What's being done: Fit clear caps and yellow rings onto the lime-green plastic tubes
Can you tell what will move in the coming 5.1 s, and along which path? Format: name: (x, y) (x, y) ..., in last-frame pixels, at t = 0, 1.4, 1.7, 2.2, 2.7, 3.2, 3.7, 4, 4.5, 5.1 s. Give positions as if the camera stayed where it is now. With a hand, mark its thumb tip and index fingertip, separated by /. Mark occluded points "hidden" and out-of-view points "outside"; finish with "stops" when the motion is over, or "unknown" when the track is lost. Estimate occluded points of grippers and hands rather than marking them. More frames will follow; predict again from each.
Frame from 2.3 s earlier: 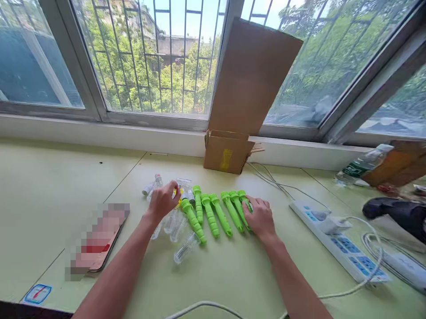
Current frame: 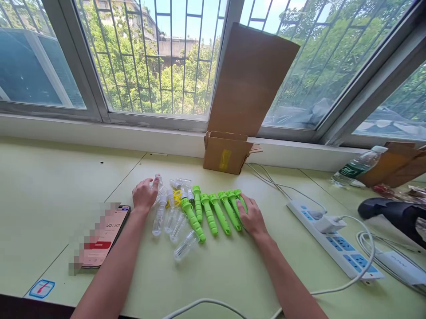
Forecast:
yellow plastic ring: hidden hidden hidden hidden hidden hidden (184, 193) (184, 193) (178, 193) (185, 181)
left hand: (157, 180)/(154, 182) (176, 182)/(170, 177) (176, 182)/(170, 177) (169, 181)/(169, 178) (160, 179)/(162, 179) (160, 179)/(162, 179) (162, 179)/(162, 178) (178, 184)/(178, 181) (185, 193)/(185, 195) (186, 184)/(187, 183)
right hand: (239, 202)/(239, 194) (227, 206)/(232, 193) (234, 202)/(236, 193) (239, 201)/(239, 194) stops

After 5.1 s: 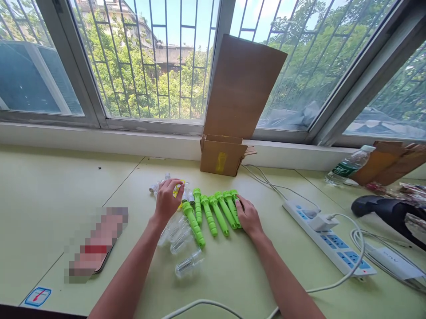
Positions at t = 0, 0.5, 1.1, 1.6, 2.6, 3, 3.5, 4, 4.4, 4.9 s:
yellow plastic ring: (182, 184) (254, 284) (231, 252) (229, 245) (221, 234) (200, 203) hidden hidden hidden hidden
left hand: (182, 187)/(184, 186) (253, 289)/(250, 291) (231, 261)/(229, 260) (228, 253)/(228, 251) (220, 240)/(221, 239) (198, 209)/(200, 208) (145, 168)/(145, 170) (145, 174)/(146, 176) (143, 174)/(145, 175) (148, 174)/(149, 176)

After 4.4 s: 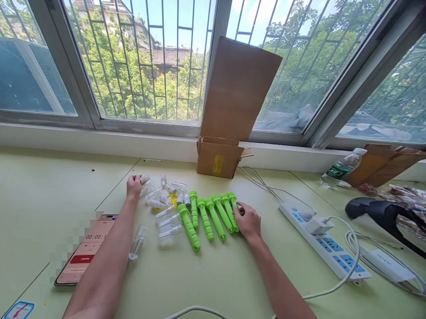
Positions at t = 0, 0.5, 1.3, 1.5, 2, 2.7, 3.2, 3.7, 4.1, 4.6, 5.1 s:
lime-green plastic tube: (235, 205) (235, 205) (245, 198) (244, 193) (243, 188) (222, 193) (212, 196) stops
yellow plastic ring: hidden hidden hidden hidden hidden (178, 178) (197, 188) (199, 189) stops
small white and clear bulb: (144, 179) (150, 180) (153, 177) (153, 176) (162, 170) (156, 172) stops
left hand: (139, 176)/(141, 178) (143, 177)/(145, 178) (146, 178)/(149, 180) (146, 175)/(148, 177) (171, 170)/(167, 168) (186, 182)/(184, 179) (201, 184)/(199, 186) (202, 190)/(199, 188) (202, 191)/(202, 187) (204, 193)/(205, 186) (202, 191)/(207, 188)
right hand: (235, 207)/(236, 204) (235, 208)/(237, 203) (246, 200)/(246, 195) (245, 198)/(244, 191) (244, 189)/(242, 188) (223, 198)/(225, 191) (216, 203)/(215, 194) stops

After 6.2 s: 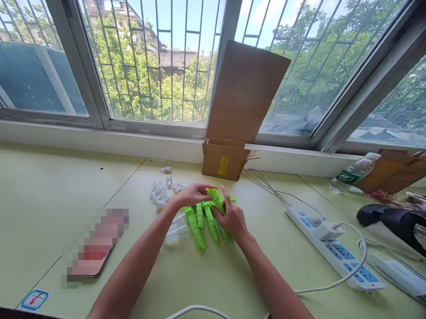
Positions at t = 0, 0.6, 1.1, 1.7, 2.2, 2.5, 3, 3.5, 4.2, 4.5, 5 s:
left hand: (215, 199)/(218, 189) (213, 194)/(213, 188) (204, 189)/(208, 182) (211, 189)/(210, 184) (210, 190)/(211, 185) (211, 190)/(211, 186) (210, 190)/(211, 186) (210, 190)/(211, 187) (206, 196)/(213, 188) (214, 198)/(215, 191) (216, 200)/(214, 193)

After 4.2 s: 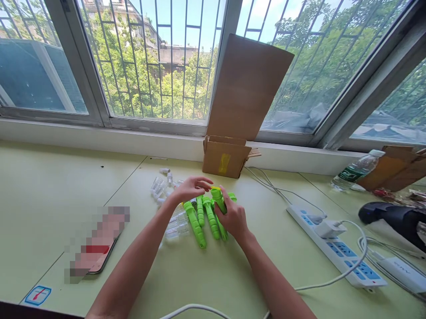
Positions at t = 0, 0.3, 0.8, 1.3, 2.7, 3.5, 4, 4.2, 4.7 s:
left hand: (207, 194)/(214, 186) (215, 196)/(216, 189) (217, 198)/(215, 191) (217, 199)/(214, 193) (218, 196)/(215, 191) (218, 196)/(214, 191) (218, 197)/(213, 193) (219, 197)/(213, 193) (222, 195)/(216, 190)

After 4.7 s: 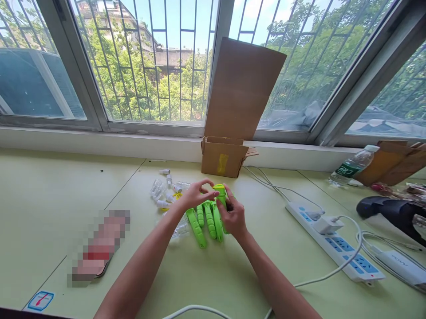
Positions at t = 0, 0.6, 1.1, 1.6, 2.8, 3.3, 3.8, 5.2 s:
left hand: (221, 195)/(215, 190) (219, 195)/(215, 192) (221, 194)/(215, 192) (221, 196)/(215, 193) (225, 201)/(220, 194) (220, 197)/(217, 193) (217, 193)/(210, 178) (218, 192)/(217, 182)

